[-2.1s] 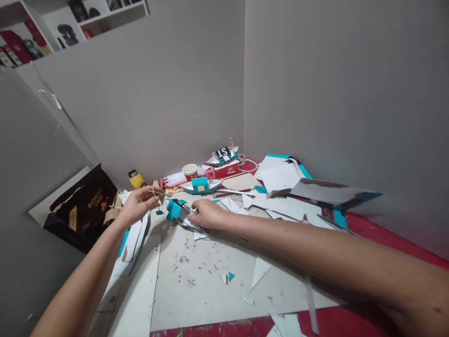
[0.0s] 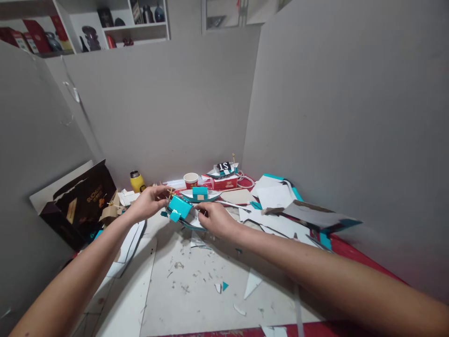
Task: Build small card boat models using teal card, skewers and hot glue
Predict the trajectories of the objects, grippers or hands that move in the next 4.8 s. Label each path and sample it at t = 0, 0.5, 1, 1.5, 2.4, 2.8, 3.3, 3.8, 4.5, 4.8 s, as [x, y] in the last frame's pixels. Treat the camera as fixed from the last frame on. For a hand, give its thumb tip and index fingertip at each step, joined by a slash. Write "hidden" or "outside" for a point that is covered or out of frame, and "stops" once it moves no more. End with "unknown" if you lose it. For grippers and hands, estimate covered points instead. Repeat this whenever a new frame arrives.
card boat with teal canopy: [184, 213] [185, 212] [186, 211] [187, 212] [189, 211] [189, 212] [188, 216] [191, 227] [202, 228] [202, 228]
wooden skewer mast: [169, 197] [169, 196] [168, 195] [170, 196] [173, 194] [171, 194] [167, 193] [169, 200] [190, 207] [190, 206]
left hand: [173, 201]/[178, 194] [172, 201]/[177, 191] [170, 197]/[171, 185] [172, 193]/[172, 192] [175, 194]/[178, 187] [174, 192]/[174, 187] [172, 189]/[170, 189] [170, 194]/[168, 194] [194, 208]/[195, 204] [193, 207]/[194, 204]
right hand: [201, 214]/[192, 214] [200, 212]/[191, 211] [201, 211]/[194, 211] [203, 212]/[194, 210] [205, 212]/[196, 211] [206, 213]/[196, 211] [206, 216]/[198, 216] [208, 224]/[204, 224] [209, 216]/[203, 216] [209, 209]/[212, 219]

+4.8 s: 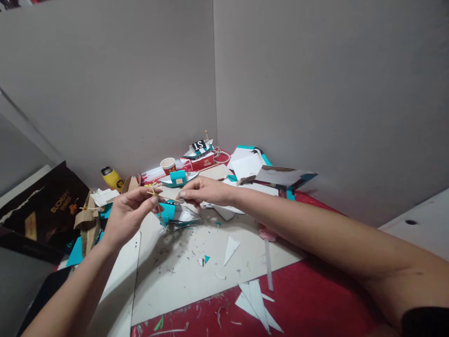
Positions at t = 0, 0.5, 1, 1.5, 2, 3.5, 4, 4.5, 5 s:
card boat with teal canopy: [175, 215] [175, 215] [175, 215] [175, 215] [175, 215] [183, 218] [185, 215] [183, 211] [203, 181]
wooden skewer mast: [157, 197] [157, 198] [173, 202] [178, 206] [179, 207] hidden hidden [184, 202] [205, 173]
left hand: [159, 198]/[161, 195] [160, 199]/[163, 196] [176, 203]/[179, 201] [181, 206]/[185, 208] [177, 208]/[181, 205] [180, 210]/[177, 195] [190, 215]/[182, 188] [128, 199]/[129, 187] [159, 204]/[158, 200]
right hand: [178, 196]/[183, 205] [178, 200]/[177, 204] [181, 203]/[178, 205] [186, 206]/[183, 209] [188, 205]/[184, 202] [194, 211]/[192, 215] [202, 214]/[200, 218] [209, 209]/[207, 213] [228, 181]/[226, 184]

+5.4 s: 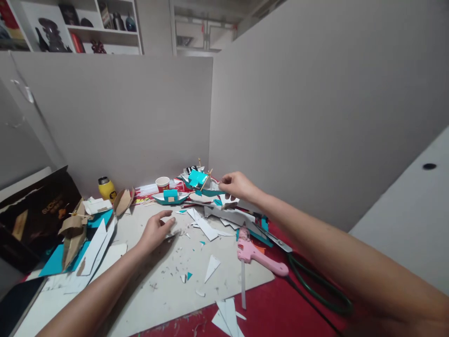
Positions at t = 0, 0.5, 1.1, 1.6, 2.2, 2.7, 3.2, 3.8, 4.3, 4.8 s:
card boat with teal canopy: [203, 184] [206, 174] [217, 163] [224, 153] [226, 148] [222, 154] [215, 161] [210, 166] [209, 168] [207, 171]
wooden skewer mast: [206, 181] [211, 169] [221, 158] [229, 149] [231, 143] [227, 150] [220, 157] [215, 161] [215, 163] [213, 166]
red paper cup: [163, 184] [163, 184] [163, 184] [163, 184] [163, 184] [163, 184] [165, 183] [143, 193] [139, 192] [137, 194]
left hand: [175, 219]/[174, 214] [176, 238]/[178, 241] [144, 232]/[146, 232] [142, 219]/[141, 222] [133, 200]/[131, 209] [149, 207]/[148, 202] [168, 174]/[164, 171] [149, 183]/[146, 181] [144, 183]/[140, 182] [143, 184]/[139, 185]
right hand: [221, 190]/[220, 191] [225, 179]/[224, 180] [233, 168]/[233, 169] [238, 160]/[241, 160] [240, 155]/[243, 155] [237, 161]/[240, 160] [231, 167]/[233, 167] [227, 170]/[228, 170] [227, 172]/[227, 173] [225, 174]/[224, 176]

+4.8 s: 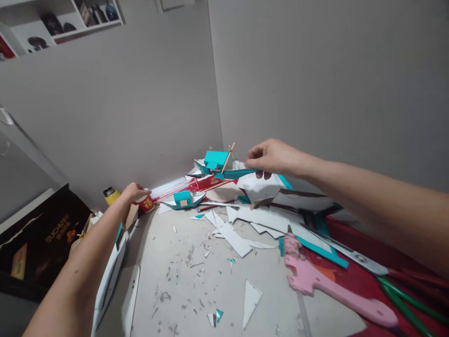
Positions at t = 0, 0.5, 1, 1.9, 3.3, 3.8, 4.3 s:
card boat with teal canopy: [221, 166] [232, 164] [229, 166] [240, 165] [250, 158] [232, 158] [216, 165]
wooden skewer mast: [227, 158] [228, 156] [227, 157] [230, 156] [237, 147] [231, 151] [230, 151]
teal card boat with brown patch: [183, 200] [183, 200] [183, 200] [184, 198] [167, 181] [176, 197] [182, 205]
left hand: [149, 191]/[146, 192] [149, 188]/[144, 189] [148, 189]/[144, 188] [176, 207]/[176, 202] [163, 196]/[159, 193] [167, 208]/[166, 208] [171, 219]/[173, 218]
right hand: [248, 166]/[247, 169] [248, 166]/[248, 168] [246, 166]/[247, 168] [250, 165]/[253, 167] [257, 159]/[254, 161] [249, 161]/[248, 162] [246, 163]/[246, 164]

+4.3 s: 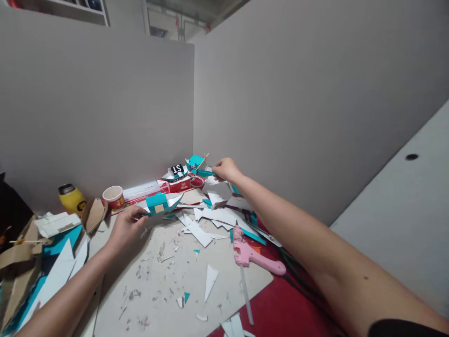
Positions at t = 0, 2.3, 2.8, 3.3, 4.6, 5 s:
card boat with teal canopy: [199, 168] [199, 190] stops
wooden skewer mast: [202, 162] hidden hidden hidden [201, 192] [201, 192]
teal card boat with brown patch: [158, 205] [161, 215] [161, 216] [161, 216] [157, 219] [156, 218]
left hand: [146, 218]/[148, 217] [149, 229]/[151, 229] stops
right hand: [213, 173]/[213, 174] [192, 179]/[194, 178] [193, 180]/[195, 179] unknown

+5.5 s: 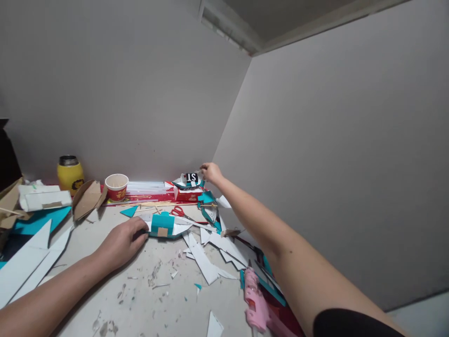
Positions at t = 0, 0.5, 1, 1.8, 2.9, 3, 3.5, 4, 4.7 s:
right hand: [197, 170]/[199, 169] [194, 173]/[195, 172] [192, 170]/[193, 169] [190, 173]/[192, 175] [202, 164]/[201, 166] [202, 164]/[201, 166] [198, 170]/[197, 174] [197, 173]/[197, 176] [201, 166]/[201, 167]

